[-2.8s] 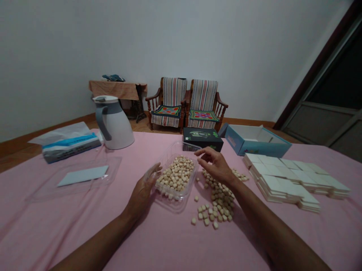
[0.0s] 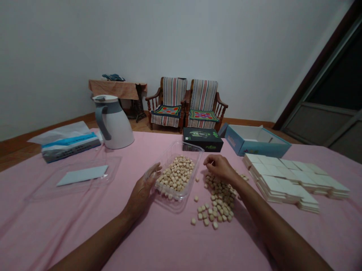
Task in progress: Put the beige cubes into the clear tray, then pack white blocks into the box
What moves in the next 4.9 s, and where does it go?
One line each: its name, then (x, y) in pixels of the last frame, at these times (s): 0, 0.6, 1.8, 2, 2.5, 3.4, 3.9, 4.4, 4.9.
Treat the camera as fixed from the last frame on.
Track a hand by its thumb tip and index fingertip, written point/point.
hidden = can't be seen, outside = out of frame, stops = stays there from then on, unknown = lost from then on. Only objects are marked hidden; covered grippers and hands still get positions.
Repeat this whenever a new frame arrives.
small beige cube: (197, 179) (209, 158) hidden hidden hidden hidden hidden hidden hidden
small beige cube: hidden hidden (206, 157) (195, 158) hidden hidden hidden hidden hidden
right hand: (209, 166)/(204, 166) (208, 162)/(205, 160) (206, 159)/(205, 158) (198, 159)/(195, 158) (211, 159)/(208, 159) (204, 158)/(202, 156) (209, 161)/(204, 160) (211, 175)/(208, 175) (205, 159)/(202, 157)

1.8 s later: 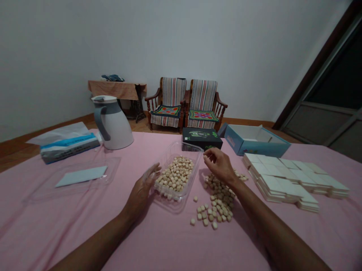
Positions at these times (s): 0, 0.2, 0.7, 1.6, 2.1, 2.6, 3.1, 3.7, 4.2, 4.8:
small beige cube: (205, 157) (194, 158) hidden hidden hidden hidden hidden hidden hidden hidden
right hand: (206, 159)/(204, 158) (197, 159)/(194, 158) (211, 159)/(207, 159) (204, 158)/(201, 156) (209, 161)/(203, 160) (210, 175)/(207, 175) (204, 159)/(201, 157) (209, 176)/(204, 175) (208, 170)/(204, 168) (207, 167)/(202, 167)

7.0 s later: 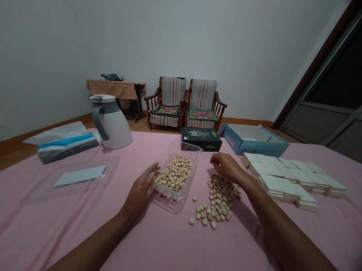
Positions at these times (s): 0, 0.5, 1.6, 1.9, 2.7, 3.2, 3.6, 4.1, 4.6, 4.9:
right hand: (216, 164)/(211, 164) (221, 167)/(220, 167) (207, 166)/(201, 165) (207, 169)/(204, 170) (212, 167)/(207, 167) (204, 159)/(201, 157) (208, 165)/(203, 164) (207, 165)/(203, 163) (207, 164)/(202, 163) (204, 176)/(201, 173)

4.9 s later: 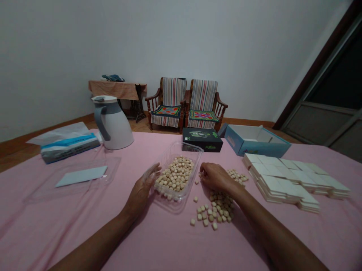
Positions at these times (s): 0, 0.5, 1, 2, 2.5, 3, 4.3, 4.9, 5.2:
small beige cube: (197, 181) (197, 181) (197, 181) (197, 181) (196, 180) (198, 159) hidden hidden hidden
left hand: (155, 173)/(159, 166) (155, 172)/(159, 166) (155, 172)/(159, 166) (155, 173)/(159, 166) (155, 172)/(159, 166) (155, 172)/(159, 166) (155, 172)/(159, 165) (160, 177)/(163, 167) (161, 178)/(164, 167)
right hand: (205, 176)/(202, 174) (207, 164)/(205, 161) (206, 166)/(201, 165) (205, 161)/(199, 157) (201, 184)/(196, 184) (201, 162)/(198, 158) (206, 160)/(202, 158) (227, 178)/(223, 176) (225, 175)/(222, 175)

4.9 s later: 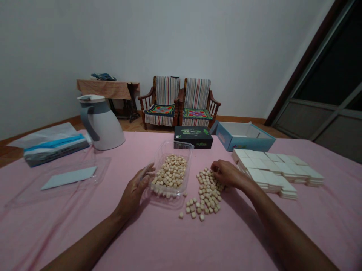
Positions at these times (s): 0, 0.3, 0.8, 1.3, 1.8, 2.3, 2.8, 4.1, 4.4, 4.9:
right hand: (216, 173)/(213, 171) (214, 171)/(211, 170) (196, 167)/(192, 161) (219, 172)/(215, 171) (203, 168)/(201, 164) (208, 169)/(203, 169) (203, 169)/(199, 167) (199, 160)/(195, 154) (201, 171)/(197, 170) (202, 170)/(199, 170)

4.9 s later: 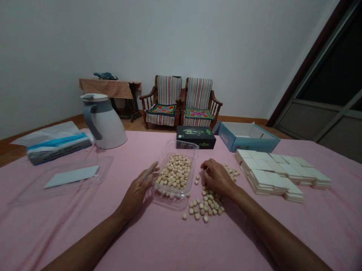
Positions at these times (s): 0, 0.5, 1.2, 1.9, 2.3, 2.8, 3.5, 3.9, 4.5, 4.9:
small beige cube: (196, 182) (196, 182) (196, 182) (199, 171) (201, 164) hidden hidden hidden hidden hidden
right hand: (205, 171)/(202, 170) (203, 165)/(199, 164) (203, 167)/(198, 163) (197, 182)/(194, 186) (202, 168)/(198, 163) (209, 177)/(204, 178) (201, 166)/(198, 164) (204, 172)/(198, 171) (204, 167)/(201, 163) (206, 172)/(201, 172)

